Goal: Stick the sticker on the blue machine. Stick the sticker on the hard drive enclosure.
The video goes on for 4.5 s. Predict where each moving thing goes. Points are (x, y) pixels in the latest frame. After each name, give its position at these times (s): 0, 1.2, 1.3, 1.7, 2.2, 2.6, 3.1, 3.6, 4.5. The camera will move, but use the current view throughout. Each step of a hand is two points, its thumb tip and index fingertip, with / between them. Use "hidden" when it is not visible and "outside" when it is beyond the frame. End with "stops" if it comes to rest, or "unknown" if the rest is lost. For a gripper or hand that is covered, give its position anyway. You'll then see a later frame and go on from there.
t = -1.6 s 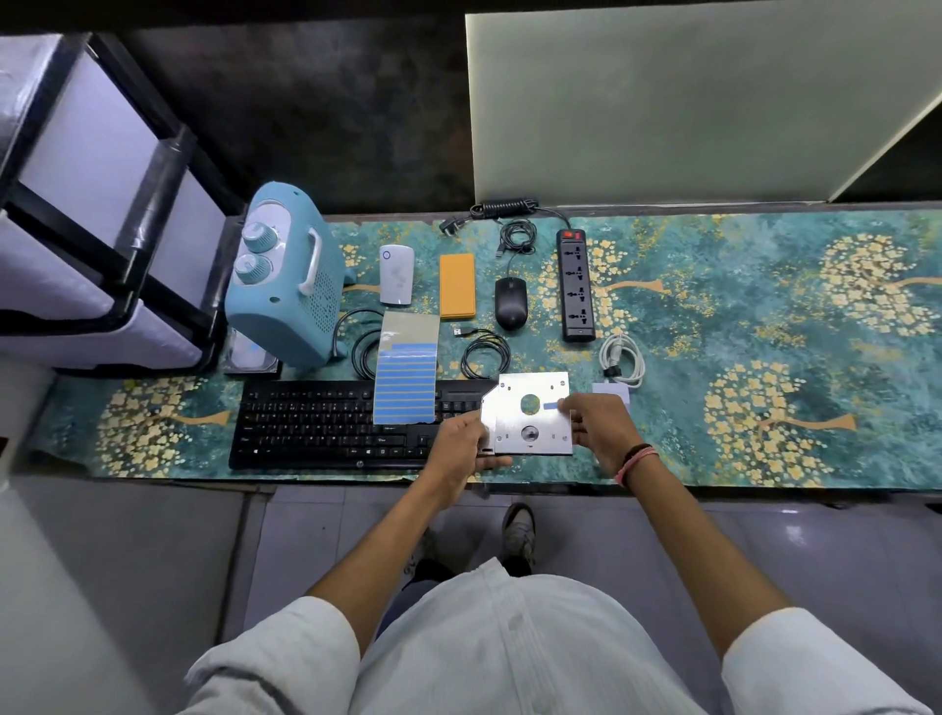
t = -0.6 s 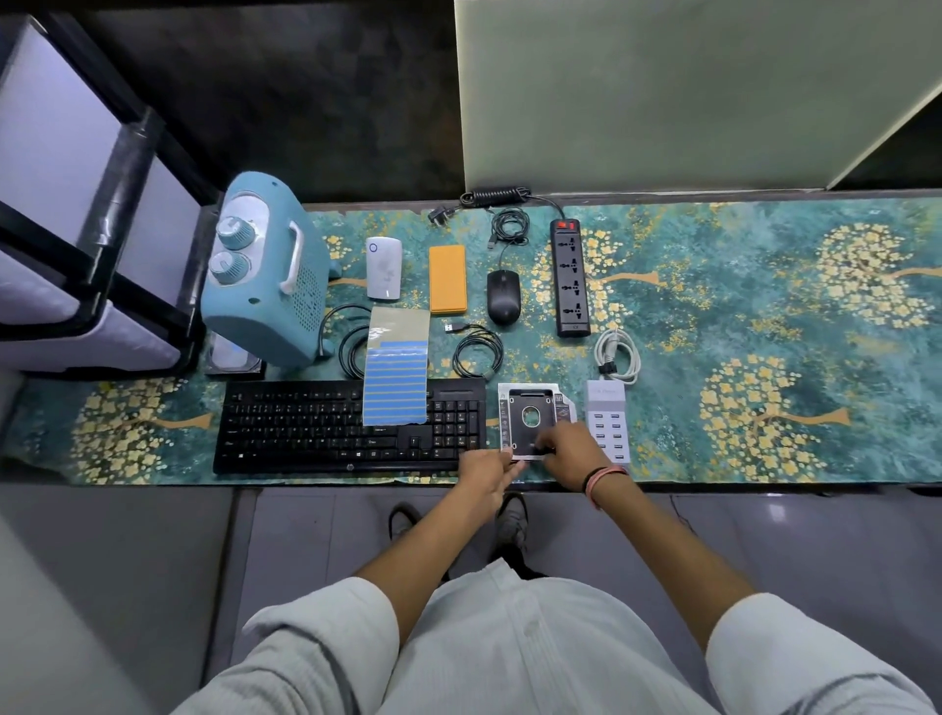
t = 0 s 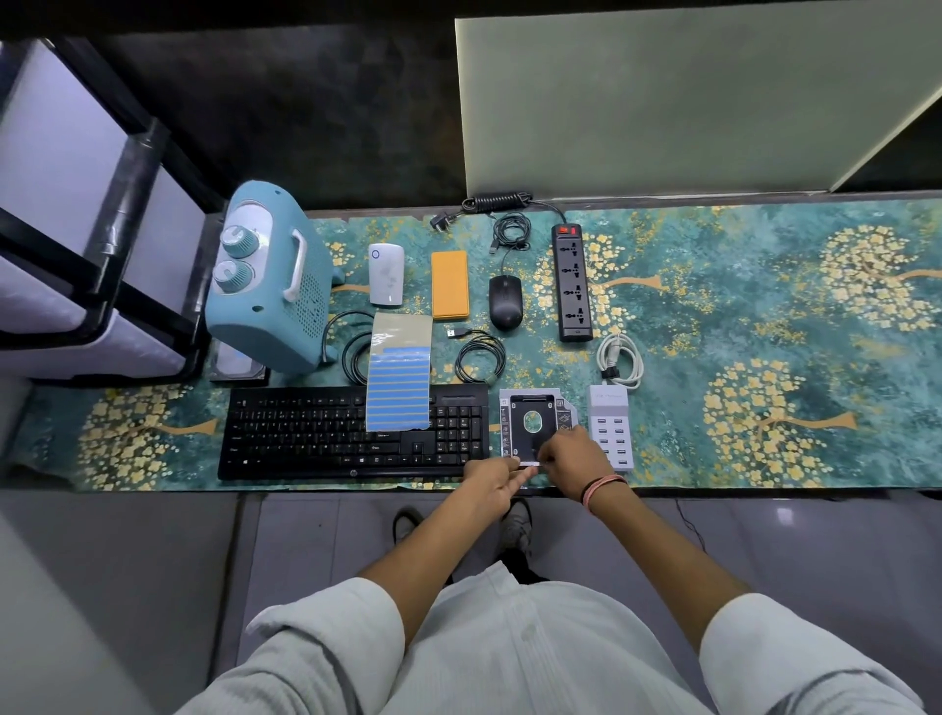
sheet of blue stickers: (399, 373) (418, 384) (419, 390) (418, 400) (445, 384) stops
small white device with blue ring: (386, 274) (386, 274) (386, 274) (386, 274) (386, 274) (386, 274) (385, 273) (401, 284) (412, 326)
small blue sticker: hidden hidden hidden hidden (428, 347) (478, 356) (470, 359) (448, 320) (410, 324)
left hand: (521, 471)/(516, 467) (396, 368)/(399, 363) (397, 374)/(403, 369) (404, 385)/(407, 378) (417, 371)/(422, 375) (419, 363)/(407, 375) (390, 299)/(376, 293) (390, 308)/(391, 308) (411, 352)/(411, 355)
right hand: (547, 464)/(541, 463) (464, 393)/(464, 394) (435, 372)/(437, 371) (409, 369)/(416, 367) (442, 346)/(439, 353) (491, 355)/(488, 371) (481, 362)/(479, 368) (461, 326)/(456, 327) (422, 333)/(425, 333)

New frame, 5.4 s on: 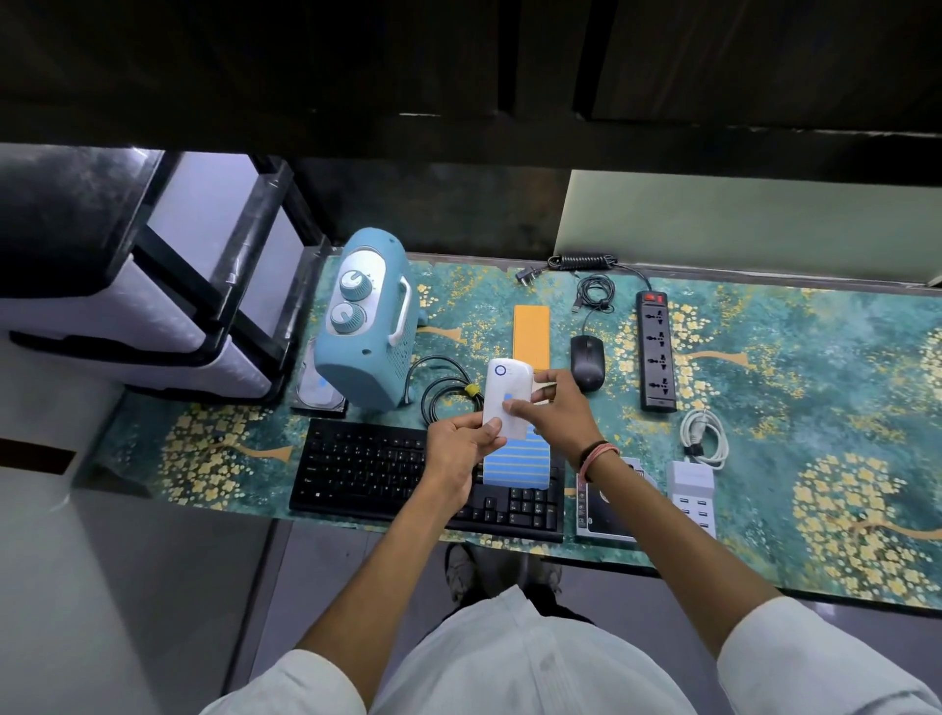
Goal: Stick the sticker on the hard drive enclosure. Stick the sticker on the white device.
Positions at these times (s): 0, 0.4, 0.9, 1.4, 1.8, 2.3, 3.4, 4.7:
small white device with blue ring: (508, 395) (495, 373) (478, 328) stops
small blue sticker: (509, 400) (495, 378) (478, 331) (473, 337) stops
left hand: (499, 423)/(500, 421) (487, 399)/(488, 396) (467, 346)/(465, 343) (456, 361)/(464, 343) (455, 366)/(463, 361) (507, 425)/(501, 427) (519, 436)/(530, 421) (516, 443)/(527, 426)
right hand: (506, 401)/(534, 383) (546, 419)/(562, 410) (590, 469)/(599, 463) (583, 466)/(590, 461) (581, 466)/(588, 461) (567, 444)/(567, 441) (532, 418)/(533, 428) (530, 421)/(529, 425)

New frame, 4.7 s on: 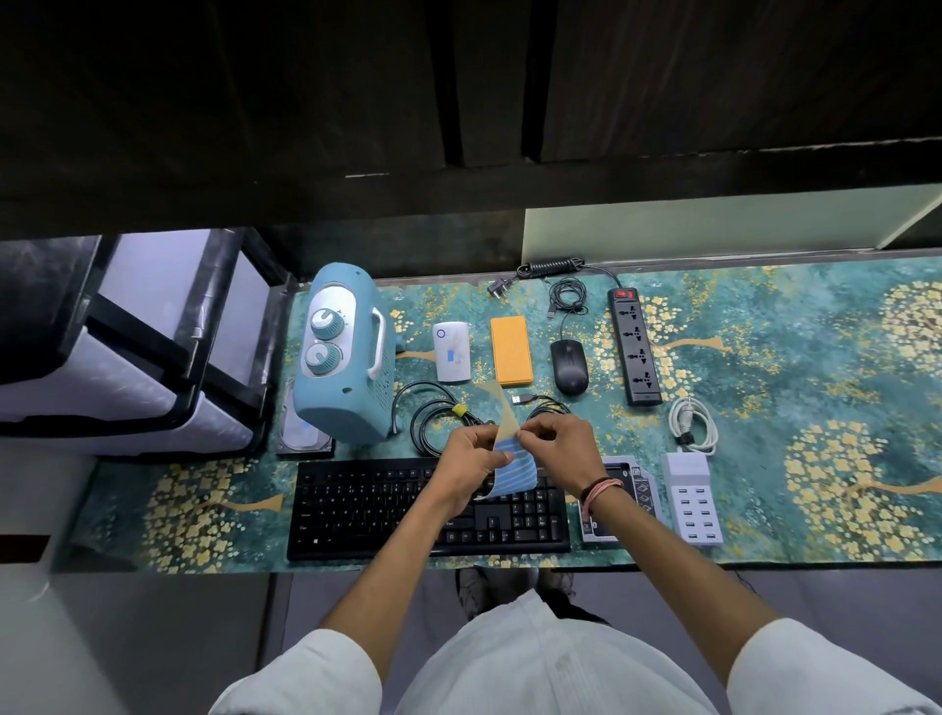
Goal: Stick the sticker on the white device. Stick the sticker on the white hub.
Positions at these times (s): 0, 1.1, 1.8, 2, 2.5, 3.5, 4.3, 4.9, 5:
sheet of blue stickers: (511, 447) (507, 442) (534, 451) (520, 454) (487, 457) stops
white USB hub with coiled cord: (692, 498) (692, 498) (692, 498) (692, 498) (692, 498) (697, 495) (676, 478) stops
small blue sticker: hidden hidden hidden (568, 439) (633, 451) (750, 472) (703, 468) (685, 470) (684, 471)
left hand: (511, 460)/(519, 441) (496, 435)/(500, 419) (523, 457)/(531, 436) (509, 449)/(508, 428) (546, 452)/(543, 437) (711, 523)/(692, 509) (676, 478)/(684, 493) stops
right hand: (521, 436)/(521, 440) (573, 438)/(571, 449) (553, 433)/(552, 439) (572, 437)/(570, 445) (665, 464)/(666, 472) (752, 469)/(710, 506) (711, 469)/(705, 472) (693, 474)/(687, 471) (693, 475)/(685, 471)

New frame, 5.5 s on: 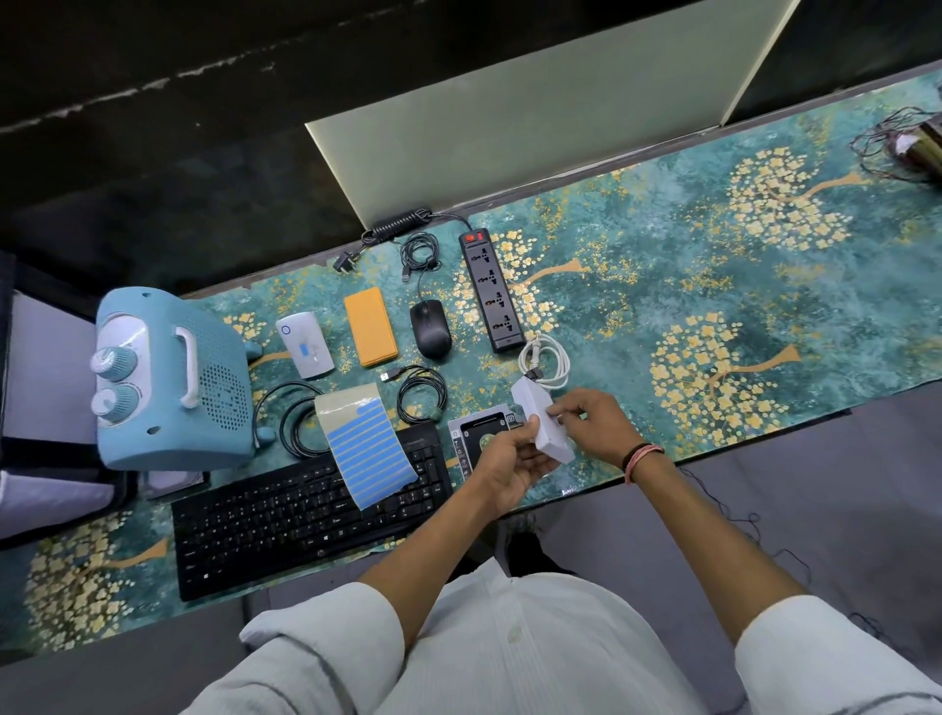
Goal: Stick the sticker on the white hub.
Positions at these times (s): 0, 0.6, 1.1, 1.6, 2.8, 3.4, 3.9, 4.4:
sheet of blue stickers: (364, 444) (364, 444) (364, 444) (364, 444) (364, 444) (364, 444) (385, 449) (379, 445)
white USB hub with coiled cord: (543, 420) (562, 421) stops
left hand: (540, 423)/(552, 434) (566, 457)/(570, 442) (561, 471)/(569, 454) (561, 469)/(570, 459) (522, 489)/(494, 412) (405, 424)/(358, 414) (354, 438)/(362, 428) (352, 446)/(366, 425)
right hand: (568, 415)/(551, 417) (571, 418)/(570, 423) (568, 430)/(592, 447) (576, 436)/(596, 444) (546, 447)/(572, 428) (501, 414)/(512, 390) (425, 418)/(423, 412) (375, 424)/(383, 425)

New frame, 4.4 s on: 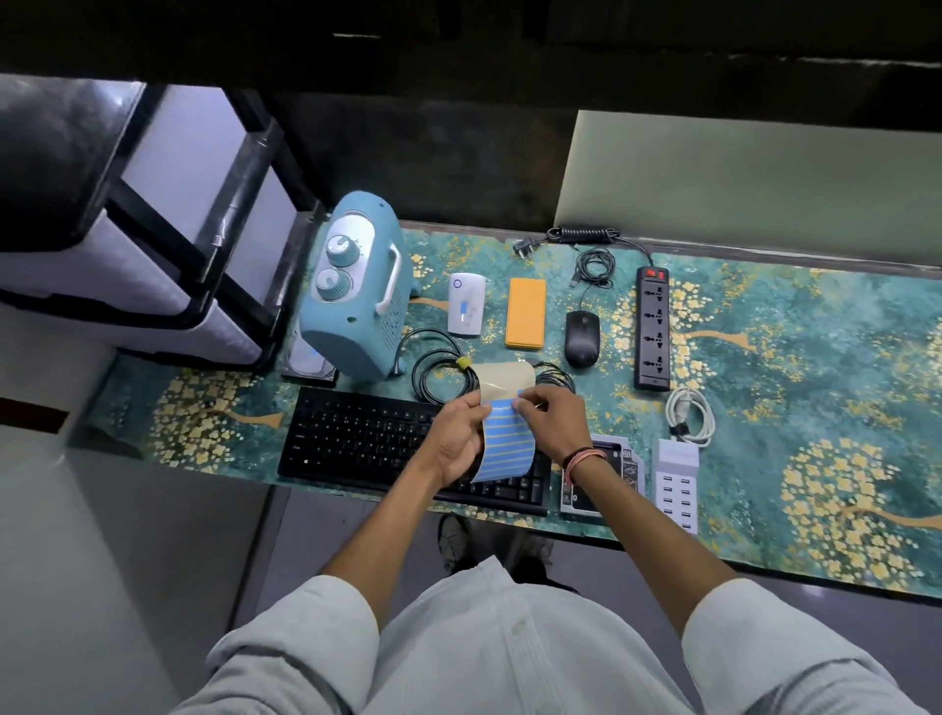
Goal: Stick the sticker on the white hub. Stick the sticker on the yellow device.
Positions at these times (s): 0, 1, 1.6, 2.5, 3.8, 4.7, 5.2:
sheet of blue stickers: (505, 420) (498, 400) (488, 404) (484, 406) (468, 410) stops
yellow rectangular device: (525, 313) (525, 313) (525, 313) (525, 313) (525, 313) (525, 299) (524, 361)
small blue sticker: hidden hidden hidden hidden (543, 394) (592, 398) (539, 351)
left hand: (489, 410)/(507, 397) (482, 402)/(499, 394) (474, 404)/(491, 394) (469, 408)/(487, 397) (446, 380)/(437, 366) (533, 312)/(527, 316) (503, 371)/(532, 380)
right hand: (517, 400)/(520, 404) (515, 393)/(515, 405) (512, 393)/(508, 404) (508, 394)/(505, 402) (552, 395)/(545, 404) (600, 401)/(592, 410) (545, 352)/(542, 356)

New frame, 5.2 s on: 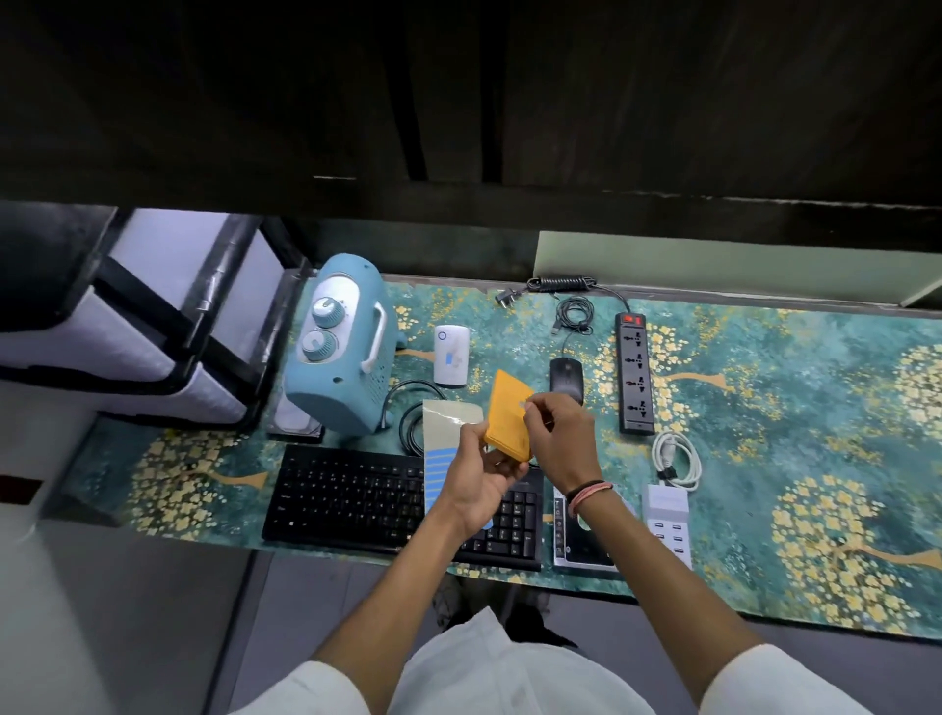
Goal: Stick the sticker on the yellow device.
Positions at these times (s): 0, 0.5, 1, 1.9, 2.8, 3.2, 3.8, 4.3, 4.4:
yellow rectangular device: (511, 414) (509, 420) (504, 420) (522, 411) (510, 378) (505, 366) stops
small blue sticker: (524, 404) (516, 413) (507, 421) hidden hidden hidden hidden hidden hidden
right hand: (530, 405)/(528, 408) (516, 423)/(514, 424) (533, 433)/(512, 438) (534, 418)/(535, 418) (580, 464)/(571, 467) (561, 459)/(554, 463) (511, 463)/(509, 449) (495, 452)/(493, 449) (486, 449)/(487, 451)

